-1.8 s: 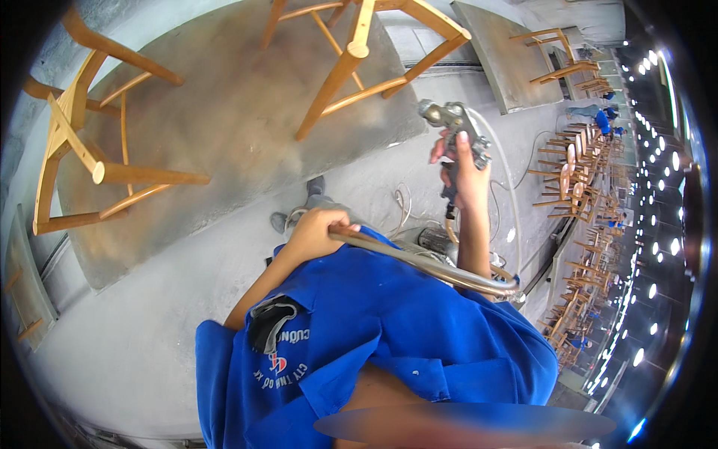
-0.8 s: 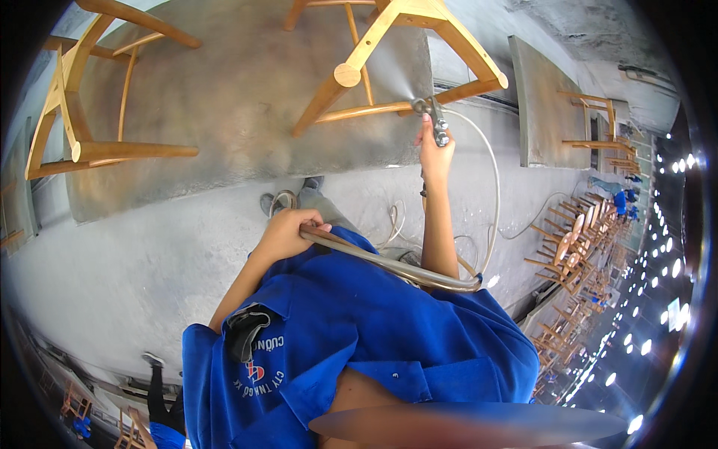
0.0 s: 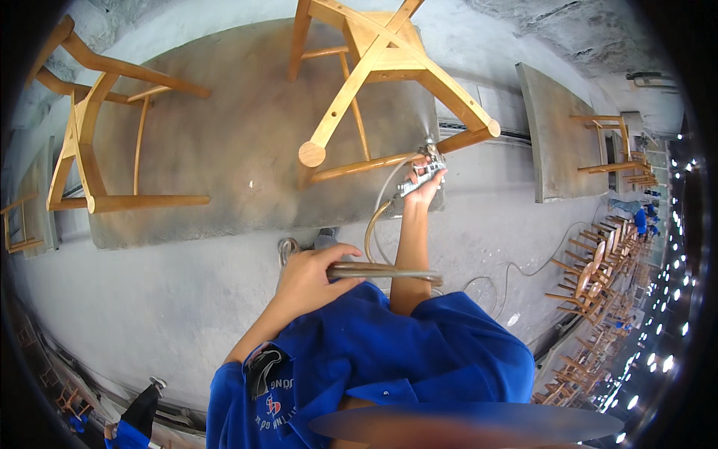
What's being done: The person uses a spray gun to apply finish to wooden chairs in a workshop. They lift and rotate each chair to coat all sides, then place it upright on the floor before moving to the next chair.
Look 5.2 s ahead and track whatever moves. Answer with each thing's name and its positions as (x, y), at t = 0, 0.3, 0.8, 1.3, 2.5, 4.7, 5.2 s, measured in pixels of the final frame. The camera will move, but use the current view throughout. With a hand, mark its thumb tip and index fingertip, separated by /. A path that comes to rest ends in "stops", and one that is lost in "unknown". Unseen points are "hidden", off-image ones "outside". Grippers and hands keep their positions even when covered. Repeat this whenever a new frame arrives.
metal spray gun: (424, 169) (418, 172) (372, 151) (447, 135) (607, 14) (512, 328) (534, 292)
translucent twin spray hose: (384, 272) (395, 272) (366, 257) (394, 339) (322, 342) (490, 300) (506, 330)
left hand: (358, 280)/(355, 257) (370, 280)/(367, 261) (338, 269)/(330, 238) (304, 302)/(320, 276) (242, 305)/(259, 288) unknown
right hand: (449, 169)/(428, 159) (446, 169)/(423, 160) (393, 135)/(371, 142) (422, 148)/(432, 138) unknown

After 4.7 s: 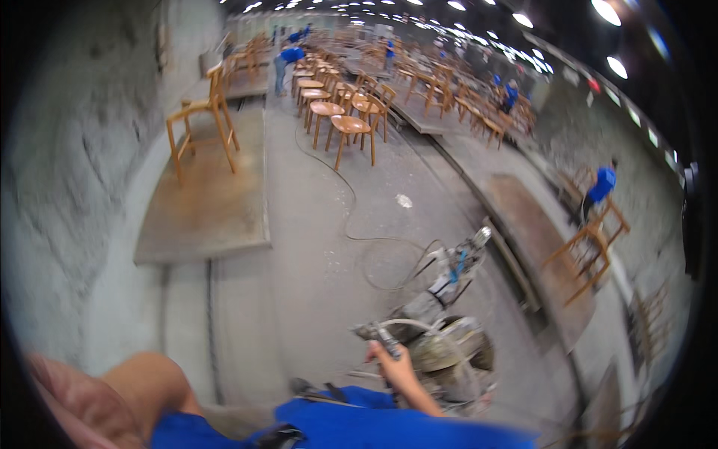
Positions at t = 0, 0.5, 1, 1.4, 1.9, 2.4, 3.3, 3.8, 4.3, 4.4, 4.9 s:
metal spray gun: (381, 340) (331, 312) (339, 241) (365, 199) (327, 147) (303, 120) (299, 105) (297, 110) (286, 109) (286, 110) (278, 93)
translucent twin spray hose: (337, 398) (376, 371) (375, 266) (351, 234) (340, 162) (321, 130) (315, 111) (313, 114) (308, 112) (304, 114) (290, 110)
right hand: (374, 344)/(370, 354) (325, 313)/(329, 323) (333, 241)/(336, 251) (359, 203)/(362, 206) (324, 148)/(326, 155) (296, 125)/(295, 127) (297, 103)/(297, 110) (300, 102)/(295, 114) (288, 102)/(285, 113) (287, 103)/(285, 114) (280, 86)/(276, 97)

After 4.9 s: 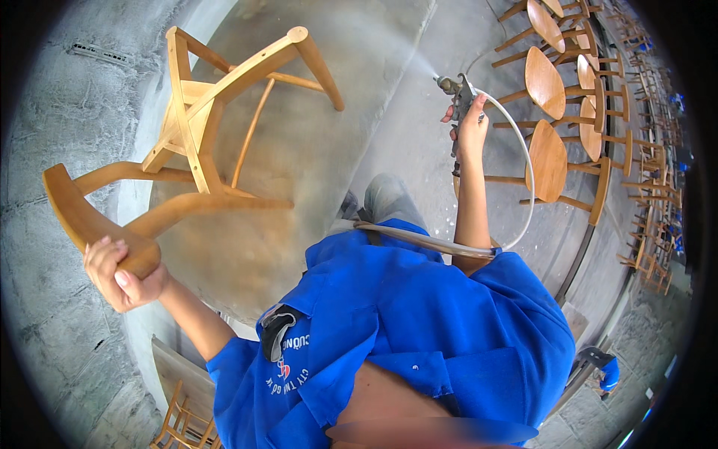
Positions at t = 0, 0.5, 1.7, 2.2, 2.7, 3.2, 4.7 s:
metal spray gun: (461, 101) (367, 2) (421, 57) (339, 116) (370, 166) (240, 166) (295, 167)
translucent twin spray hose: (426, 241) (426, 161) (451, 167) (431, 170) (448, 181) (378, 181) (360, 222)
tall wooden chair frame: (196, 126) (191, 123) (169, 151) (164, 162) (161, 171) (157, 183) (160, 189)
left hand: (124, 268)/(119, 243) (128, 301)/(121, 276) (42, 291)/(43, 265) (36, 277)/(39, 251) (33, 253)/(35, 258) (30, 239)/(29, 245) (30, 261)/(33, 268)
right hand: (483, 93)/(452, 99) outside/(352, 8) (437, 34)/(412, 60) (344, 99)/(352, 128) (374, 172)/(365, 157) (271, 148)/(230, 153) (283, 158)/(287, 171)

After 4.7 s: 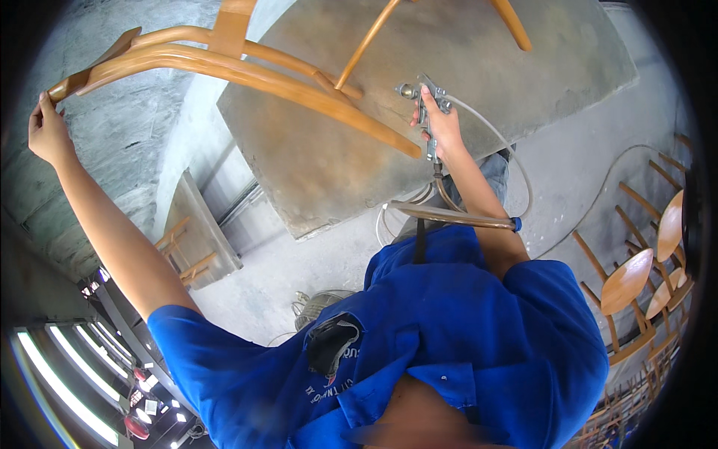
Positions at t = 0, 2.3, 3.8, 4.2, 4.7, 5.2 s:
metal spray gun: (429, 106) (642, 307) (617, 170) (614, 35) (580, 123) (466, 98)
translucent twin spray hose: (454, 217) (547, 377) (565, 272) (604, 199) (555, 223) (498, 212)
tall wooden chair frame: (247, 39) (463, 99) (542, 0) outside outside outside
left hand: (47, 95)/(50, 99) (103, 355)/(61, 307) (182, 60)/(59, 60) unknown

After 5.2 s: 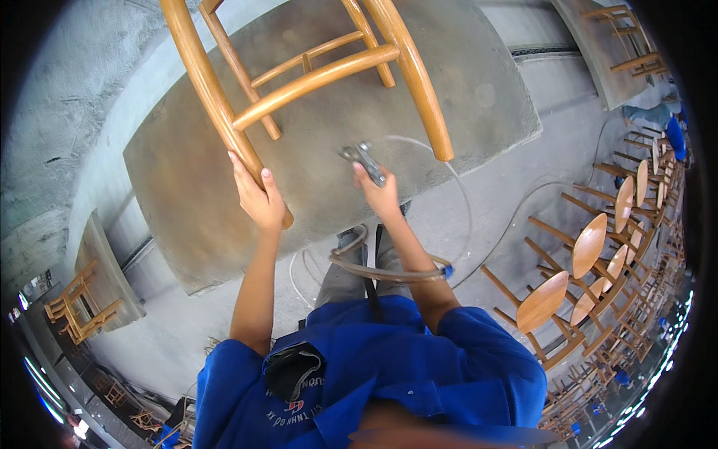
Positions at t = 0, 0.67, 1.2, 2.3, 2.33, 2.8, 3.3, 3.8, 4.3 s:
metal spray gun: (363, 163) (441, 242) (448, 233) (354, 199) (362, 204) (425, 99) (420, 94) (335, 148) (320, 196)
translucent twin spray hose: (390, 275) (387, 341) (382, 355) (361, 259) (367, 260) (401, 197) (401, 195) (356, 315) (321, 369)
tall wooden chair frame: (292, 45) (272, 61) (255, 76) (237, 85) (236, 82) (249, 50) (244, 47) (160, 106) (154, 142)
left hand: (267, 168)/(231, 154) (247, 154)/(223, 138) (245, 167)/(229, 153) (241, 198)/(223, 186) (241, 199)/(223, 187) (236, 200)/(218, 189) (238, 204)/(221, 192) (254, 200)/(233, 187) (273, 211)/(253, 196)
right hand: (358, 166)/(359, 172) (462, 244)/(426, 231) (440, 230)/(431, 222) (359, 191)/(349, 199) (367, 196)/(358, 204) (458, 97)/(418, 91) (457, 97)/(413, 89) (335, 169)/(337, 163) (313, 218)/(319, 199)

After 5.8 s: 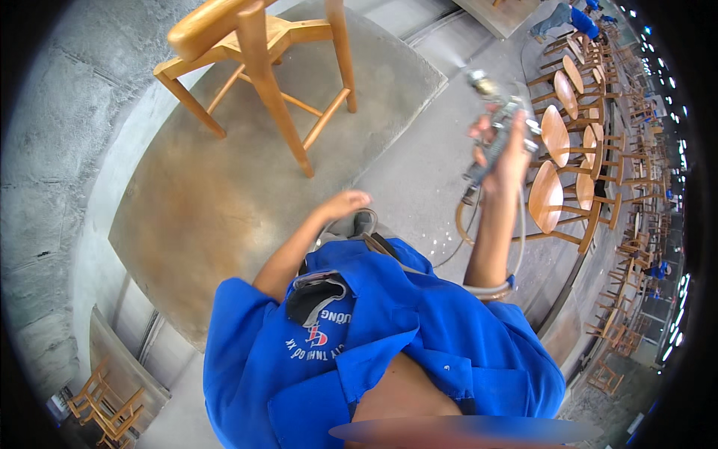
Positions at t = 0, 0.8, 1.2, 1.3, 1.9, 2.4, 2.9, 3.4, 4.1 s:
metal spray gun: (500, 118) (415, 131) (395, 177) (391, 168) (419, 130) outside (405, 201) (403, 187) (490, 138)
translucent twin spray hose: (443, 281) (458, 237) (444, 243) (446, 240) (473, 271) (474, 294) (410, 297) (433, 280) (453, 264)
tall wooden chair frame: (264, 56) (264, 56) (264, 56) (264, 56) (264, 56) (264, 56) (255, 61) (290, 63) (222, 89)
left hand: (363, 197)/(365, 203) (418, 230)/(410, 245) (385, 237)/(386, 252) (381, 234)/(386, 249) (380, 264)/(381, 263) (378, 290)/(379, 286) (181, 127)/(154, 106) (223, 144)/(188, 98) (330, 163)/(312, 137)
right hand: (521, 117)/(491, 112) (430, 121)/(403, 133) (386, 173)/(389, 187) (384, 169)/(390, 183) (417, 140)/(408, 141) unknown

